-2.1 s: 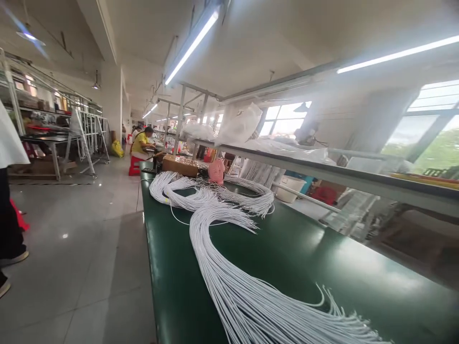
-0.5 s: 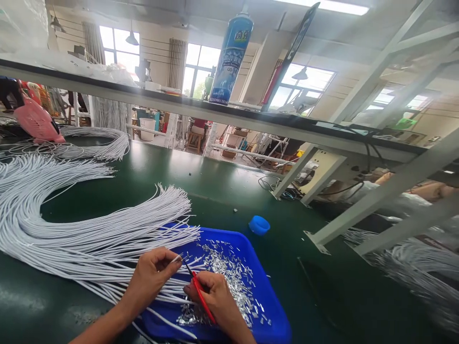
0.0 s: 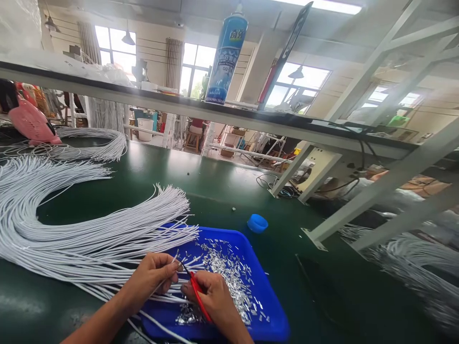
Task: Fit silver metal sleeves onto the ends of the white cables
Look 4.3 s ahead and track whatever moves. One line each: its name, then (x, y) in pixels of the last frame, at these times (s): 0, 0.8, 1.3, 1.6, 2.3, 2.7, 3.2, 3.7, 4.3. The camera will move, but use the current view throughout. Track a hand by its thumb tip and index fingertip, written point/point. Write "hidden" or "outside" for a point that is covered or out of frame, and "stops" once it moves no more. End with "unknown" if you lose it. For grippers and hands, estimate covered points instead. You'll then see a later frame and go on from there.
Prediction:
red-handled snips: (197, 291) (212, 273) (211, 270) (208, 271) (205, 270) (209, 270) (202, 270) (199, 278) (200, 285)
bunch of white cables: (116, 283) (122, 280) (125, 276) (126, 273) (128, 271) (129, 272) (117, 273) (109, 281) (112, 277)
left hand: (232, 264)/(228, 278) (239, 280)/(228, 295) (235, 269)/(227, 288) (236, 268)/(228, 288) (235, 268)/(227, 288) (238, 271)/(230, 289) (228, 261)/(226, 273) (229, 265)/(227, 279) (231, 266)/(230, 264)
right hand: (235, 288)/(250, 301) (251, 268)/(254, 285) (242, 269)/(238, 271) (241, 273)/(240, 280) (237, 276)/(236, 281) (242, 270)/(242, 280) (250, 275)/(248, 268) (253, 273)/(253, 285) (239, 282)/(253, 300)

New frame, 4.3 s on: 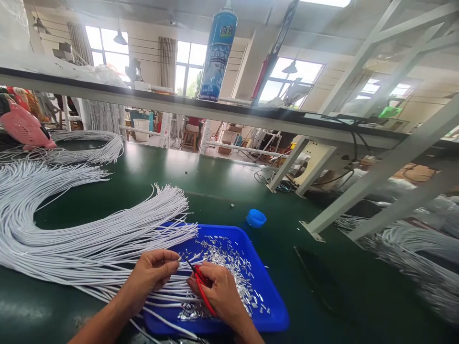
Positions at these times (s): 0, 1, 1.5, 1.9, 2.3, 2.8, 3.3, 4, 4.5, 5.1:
red-handled snips: (201, 285) (196, 283) (199, 264) (256, 237) (245, 228) (245, 248) (243, 251) (244, 256) (241, 256) (243, 235)
bunch of white cables: (111, 281) (120, 279) (172, 274) (176, 273) (164, 264) (104, 284) (91, 290) (66, 308) (88, 319) (146, 276)
left hand: (231, 264)/(231, 263) (230, 263)/(230, 273) (237, 280)/(230, 289) (223, 286)/(235, 253) (222, 275)/(234, 261) (215, 252)/(218, 252) (216, 256)/(220, 255) (219, 261)/(221, 258) (224, 274)/(227, 273) (177, 323)/(188, 297)
right hand: (240, 280)/(254, 297) (241, 282)/(251, 293) (238, 275)/(238, 288) (298, 244)/(296, 256) (289, 247)/(288, 259) (284, 249)/(284, 261) stops

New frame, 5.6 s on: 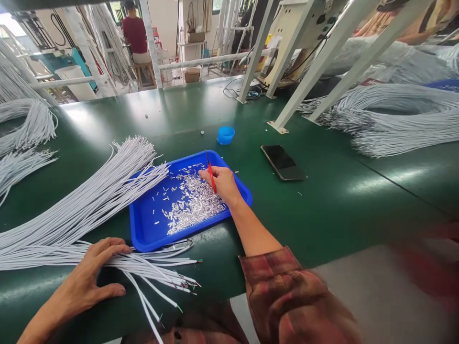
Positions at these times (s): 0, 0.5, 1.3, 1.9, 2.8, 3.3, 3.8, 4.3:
red-handled snips: (212, 175) (212, 174) (211, 188) (207, 189) (199, 200) (200, 209) (198, 212) (200, 196)
bunch of white cables: (72, 255) (82, 252) outside stops
bunch of white cables: (118, 202) (118, 202) (92, 219) (116, 208) (131, 214) (132, 211) (133, 214) (138, 213)
left hand: (174, 285)/(178, 251) (178, 280)/(181, 250) (189, 211)/(193, 200) (214, 192)/(220, 181) (220, 187)/(222, 190) (218, 184)/(218, 186) (217, 185)/(216, 191) (218, 186)/(215, 196)
right hand: (251, 173)/(254, 182) (251, 173)/(255, 184) (248, 176)/(255, 185) (240, 178)/(244, 186) (226, 190)/(230, 189) (232, 200)/(245, 204) (230, 199)/(245, 204) (228, 188)/(228, 191)

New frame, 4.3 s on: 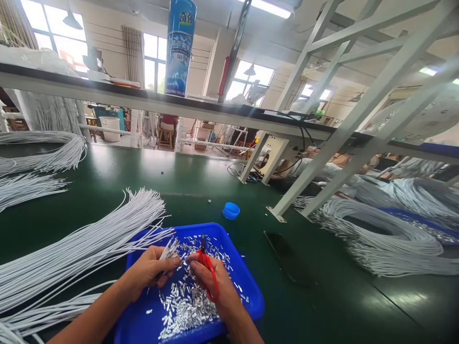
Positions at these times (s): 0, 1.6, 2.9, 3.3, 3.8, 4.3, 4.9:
red-handled snips: (207, 265) (219, 246) (194, 283) (192, 283) (190, 281) (185, 272) (196, 275)
bunch of white cables: (136, 269) (192, 239) (153, 253) (155, 257) (155, 261) (162, 264) (159, 252)
left hand: (232, 259)/(224, 270) (239, 272)/(221, 283) (227, 259)/(226, 259) (226, 256)/(226, 259) (227, 259)/(226, 266) (234, 272)/(227, 279) (225, 263)/(223, 259)
right hand: (241, 263)/(237, 265) (235, 264)/(230, 279) (234, 278)/(251, 292) (232, 276)/(248, 288) (234, 278)/(245, 287) (231, 267)/(237, 276) (234, 270)/(241, 276)

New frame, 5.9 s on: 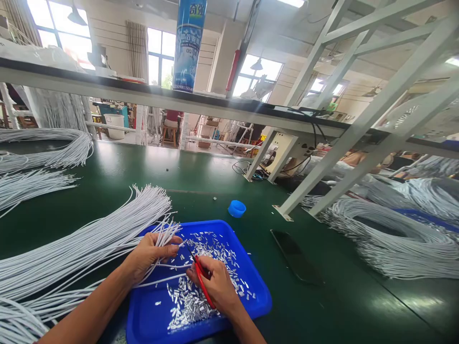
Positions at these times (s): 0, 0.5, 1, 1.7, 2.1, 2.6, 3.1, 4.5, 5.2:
red-handled snips: (201, 277) (200, 279) (199, 278) (204, 260) (216, 253) (211, 260) (197, 266) (196, 276) (202, 255)
bunch of white cables: (162, 241) (164, 244) (166, 245) (171, 252) (171, 251) (167, 246) (169, 239) (168, 242) (174, 247)
left hand: (230, 251)/(230, 246) (232, 254)/(232, 252) (233, 256)/(232, 255) (238, 263)/(233, 268) (237, 267)/(238, 265) (231, 266)/(233, 259) (231, 253)/(227, 256) (233, 257)/(228, 257) (236, 263)/(233, 268)
right hand: (238, 272)/(248, 282) (239, 272)/(256, 285) (238, 273)/(256, 286) (239, 258)/(238, 263) (256, 248)/(257, 259) (246, 257)/(245, 258) (235, 267)/(244, 281) (234, 274)/(250, 293) (240, 254)/(235, 260)

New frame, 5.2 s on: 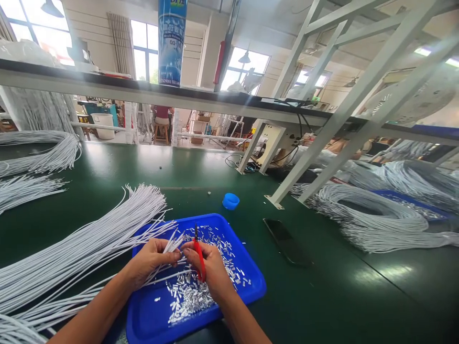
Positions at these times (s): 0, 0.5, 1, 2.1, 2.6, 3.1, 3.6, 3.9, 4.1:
red-handled snips: (199, 254) (189, 263) (201, 260) (192, 257) (192, 262) (187, 267) (196, 275) stops
bunch of white cables: (169, 248) (170, 250) (167, 252) (168, 248) (168, 249) (169, 250) (158, 241) (158, 245) (160, 248)
left hand: (232, 258)/(230, 264) (235, 260)/(231, 268) (236, 261)/(234, 265) (233, 261)/(226, 272) (235, 258)/(229, 270) (235, 261)/(230, 270) (226, 245)/(224, 245) (229, 250)/(228, 248) (229, 249)/(226, 249)
right hand: (236, 250)/(232, 256) (236, 257)/(237, 270) (239, 252)/(239, 261) (238, 256)/(238, 265) (237, 259)/(235, 269) (238, 258)/(239, 268) (235, 267)/(248, 279) stops

